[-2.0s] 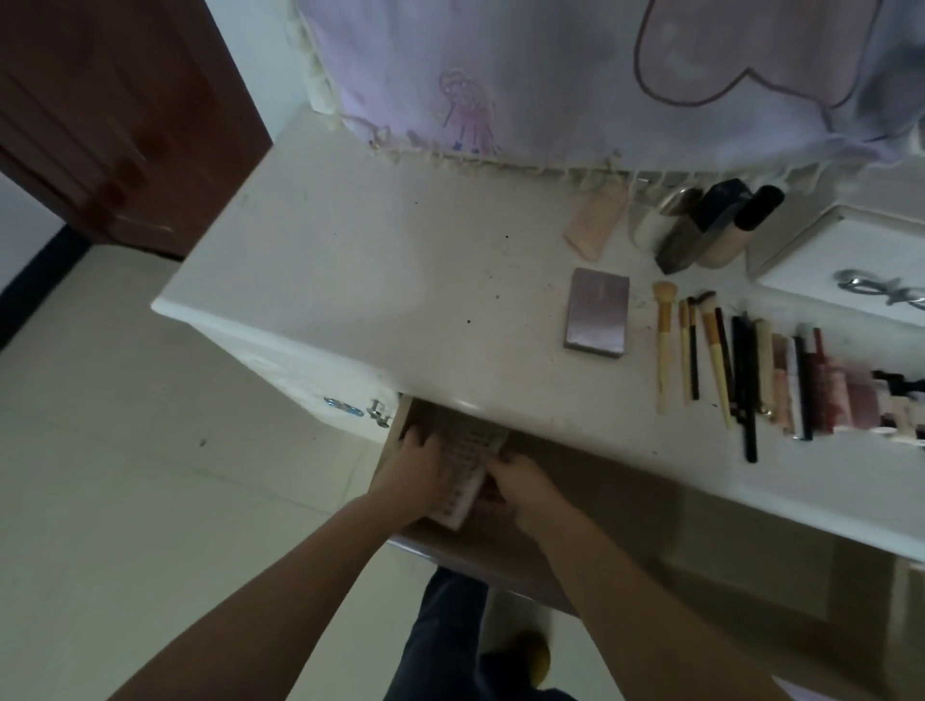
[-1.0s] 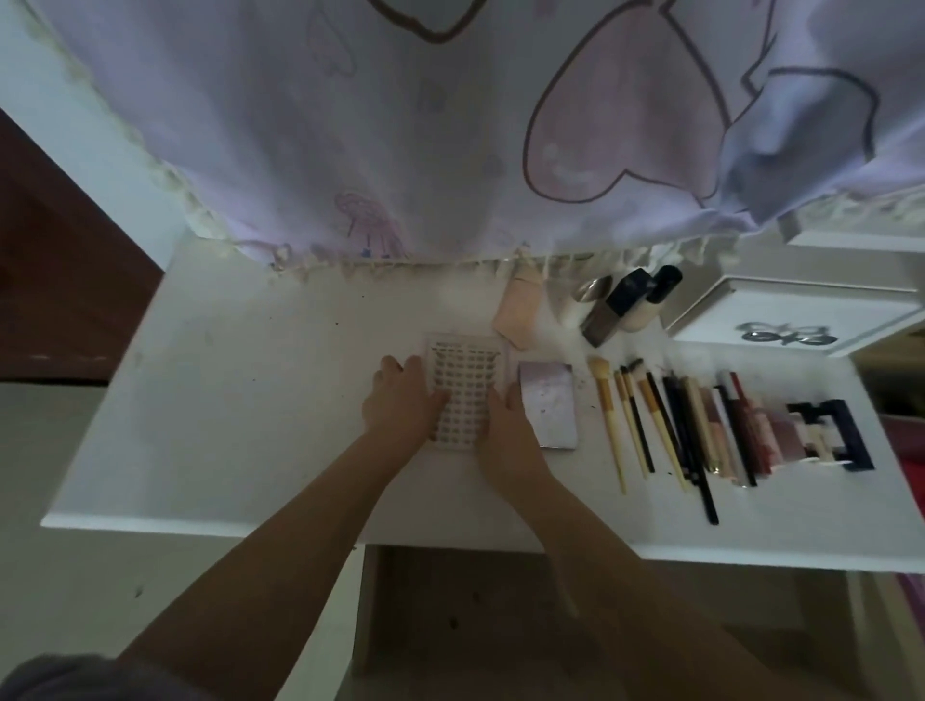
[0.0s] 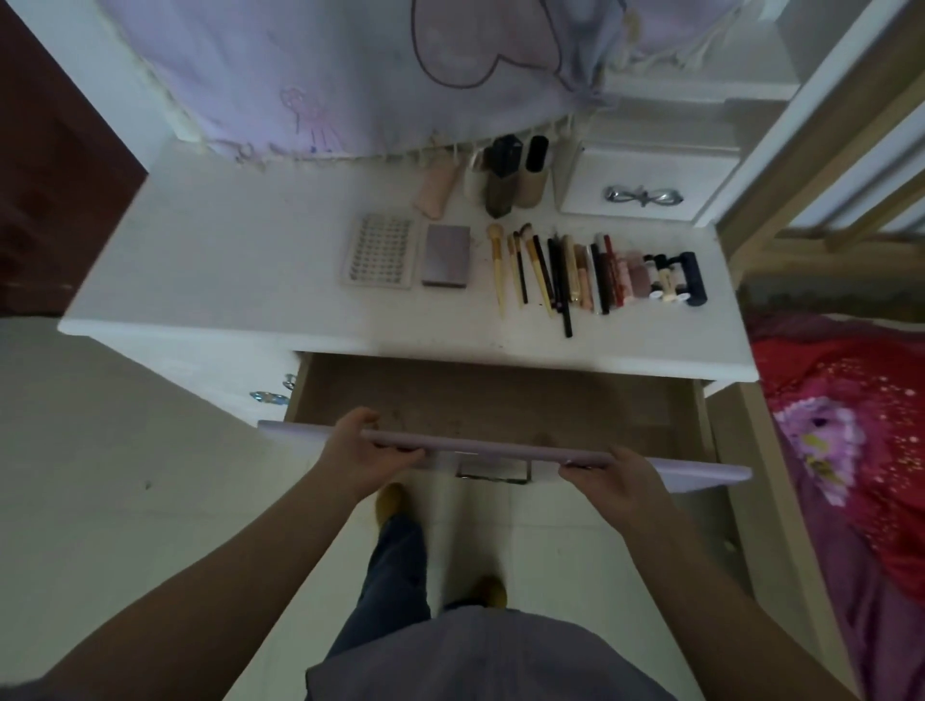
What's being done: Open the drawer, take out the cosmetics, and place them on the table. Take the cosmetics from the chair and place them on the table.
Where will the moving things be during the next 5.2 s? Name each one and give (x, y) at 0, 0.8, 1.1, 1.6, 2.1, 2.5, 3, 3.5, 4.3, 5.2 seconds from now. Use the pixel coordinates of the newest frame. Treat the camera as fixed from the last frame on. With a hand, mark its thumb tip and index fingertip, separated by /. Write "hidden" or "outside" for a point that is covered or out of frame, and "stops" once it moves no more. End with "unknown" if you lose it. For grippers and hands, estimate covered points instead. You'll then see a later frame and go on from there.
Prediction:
wide lilac-fronted vanity drawer: (503, 431) (503, 375) (502, 386) stops
left hand: (396, 401)/(397, 435) (417, 347)/(424, 355) (457, 260)/(458, 273) (522, 267)/(505, 222) (604, 388)/(615, 351) outside outside unknown
right hand: (603, 449)/(580, 464) (584, 382)/(576, 376) (597, 293)/(590, 306) (574, 282)/(593, 250) (620, 418)/(689, 403) outside outside unknown

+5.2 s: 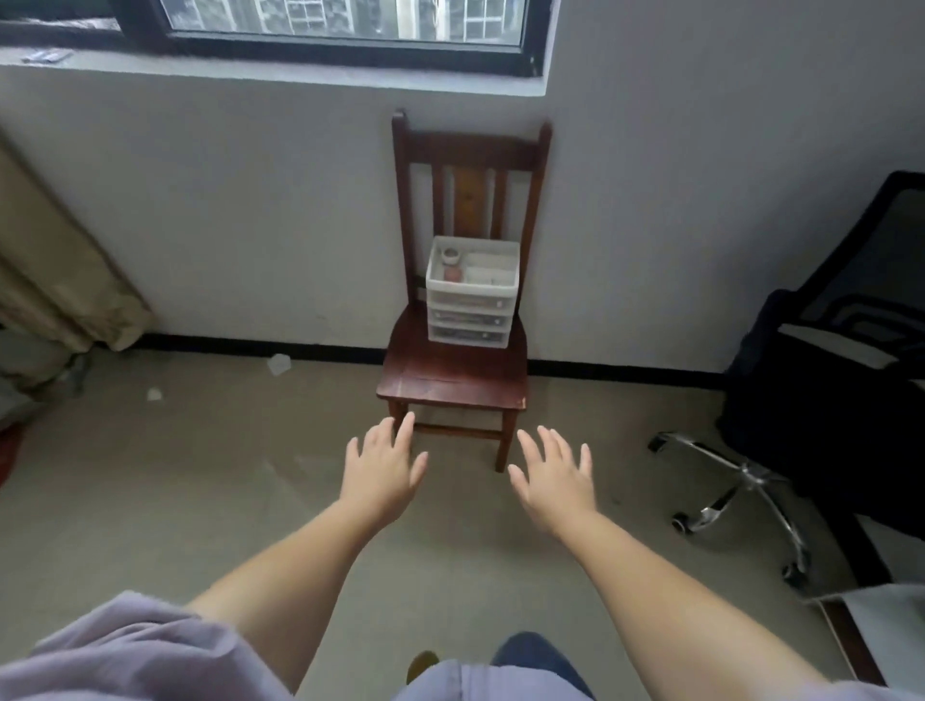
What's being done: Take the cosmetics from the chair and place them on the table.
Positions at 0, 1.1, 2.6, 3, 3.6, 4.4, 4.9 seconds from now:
small pink square blush case: (451, 273) (453, 276) (341, 317) (265, 618) hidden hidden hidden
small round white jar: (451, 257) (449, 248) (366, 277) (268, 508) outside hidden hidden
left hand: (422, 449)/(406, 408) (450, 272)/(447, 272) (332, 317)/(336, 310) (245, 622)/(250, 623) unknown
right hand: (515, 460)/(524, 426) (452, 258)/(448, 250) (373, 286)/(365, 277) (289, 510)/(265, 498) outside unknown

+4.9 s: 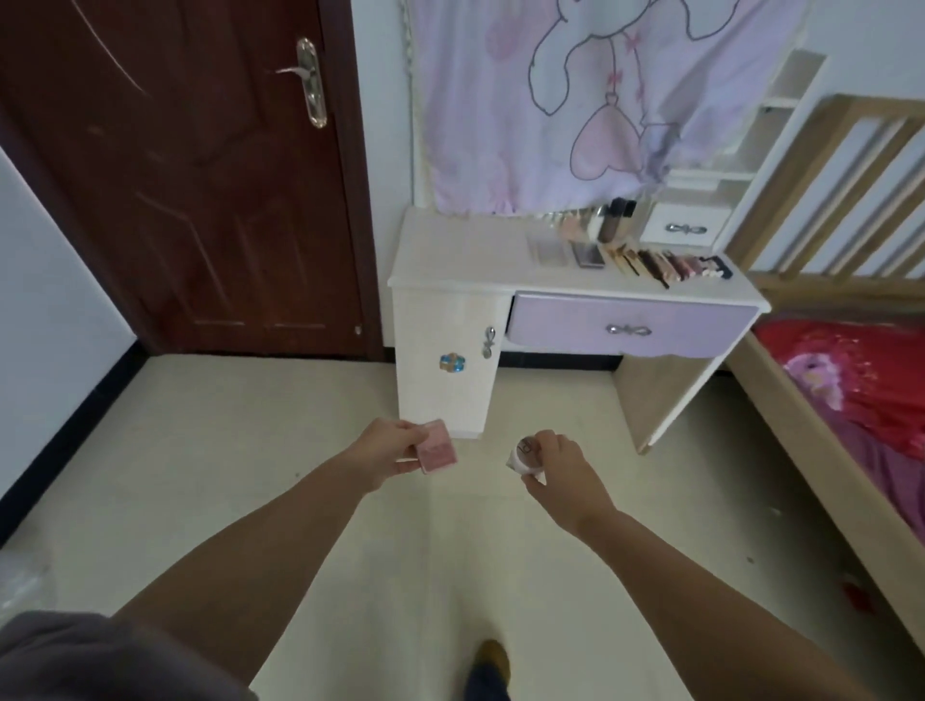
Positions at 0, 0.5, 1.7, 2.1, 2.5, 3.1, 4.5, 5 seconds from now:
small pink square blush case: (435, 445) (458, 278) (504, 223) (503, 221) (503, 221) (503, 221) hidden hidden
small round white jar: (529, 452) (516, 278) (524, 207) (538, 209) (538, 201) (535, 184) hidden hidden
tiny clear square case: (516, 464) (510, 296) hidden (520, 223) (520, 223) (520, 223) hidden hidden
left hand: (426, 434)/(431, 437) (452, 277)/(455, 276) (496, 220)/(491, 221) (489, 240)/(484, 239) (490, 238)/(485, 236) (571, 226)/(584, 219) unknown
right hand: (529, 471)/(532, 444) (517, 299)/(522, 288) (523, 224)/(526, 219) (538, 228)/(543, 223) (541, 218)/(547, 216) (589, 238)/(612, 244) unknown

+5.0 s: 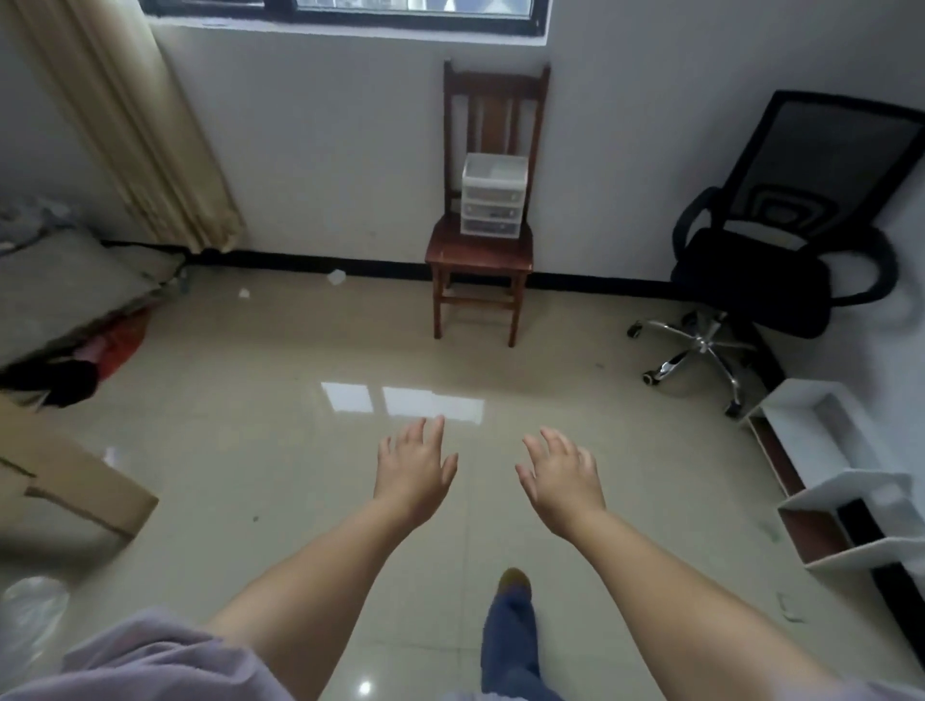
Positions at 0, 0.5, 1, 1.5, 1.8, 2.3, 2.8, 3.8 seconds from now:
left hand: (452, 447)/(437, 409) (477, 279)/(463, 264) (466, 195)/(460, 185) (482, 188)/(476, 179) (469, 196)/(476, 182) (476, 191)/(480, 188) (476, 194)/(479, 191) (487, 195)/(490, 185)
right hand: (520, 460)/(527, 433) (526, 285)/(530, 276) (509, 205)/(514, 204) (499, 190)/(502, 194) (495, 202)/(494, 198) (493, 204)/(496, 202) (494, 221)/(496, 218) (499, 190)/(501, 188)

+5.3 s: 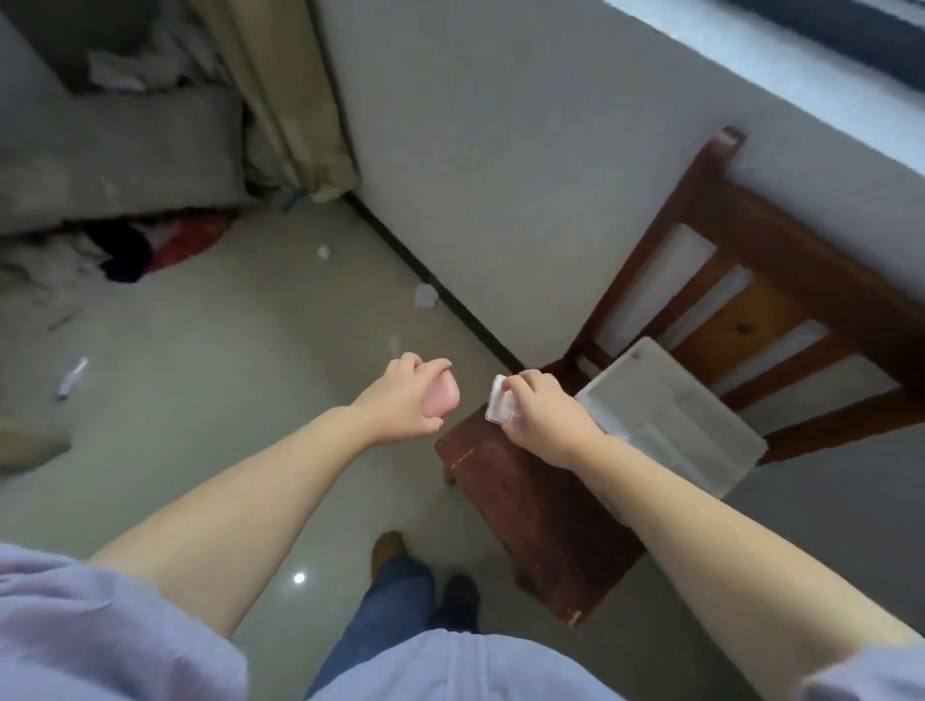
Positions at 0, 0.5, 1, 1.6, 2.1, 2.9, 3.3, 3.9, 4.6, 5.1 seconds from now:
rounded pink compact: (439, 393) outside outside hidden hidden hidden hidden hidden hidden hidden
clear square powder compact: (502, 400) (152, 594) outside hidden hidden hidden hidden hidden hidden hidden
left hand: (444, 417)/(449, 358) outside/(12, 666) outside unknown
right hand: (510, 414)/(509, 384) (175, 606)/(141, 568) outside unknown

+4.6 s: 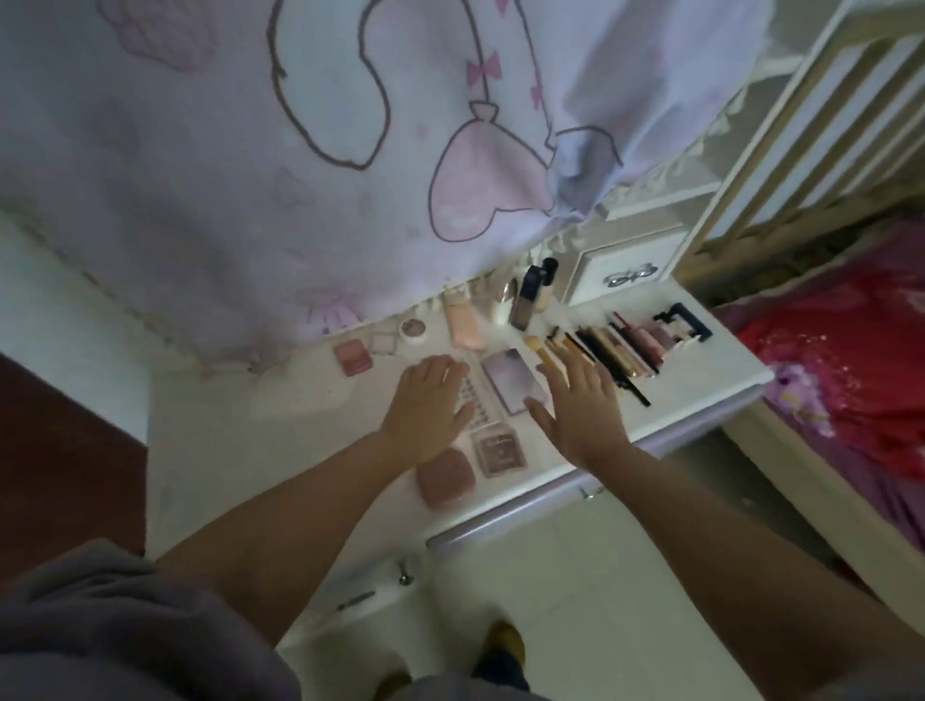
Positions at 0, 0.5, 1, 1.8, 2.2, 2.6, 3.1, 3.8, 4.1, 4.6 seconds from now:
left hand: (474, 405)/(460, 379) (678, 672)/(699, 597) outside unknown
right hand: (529, 400)/(543, 382) outside unknown

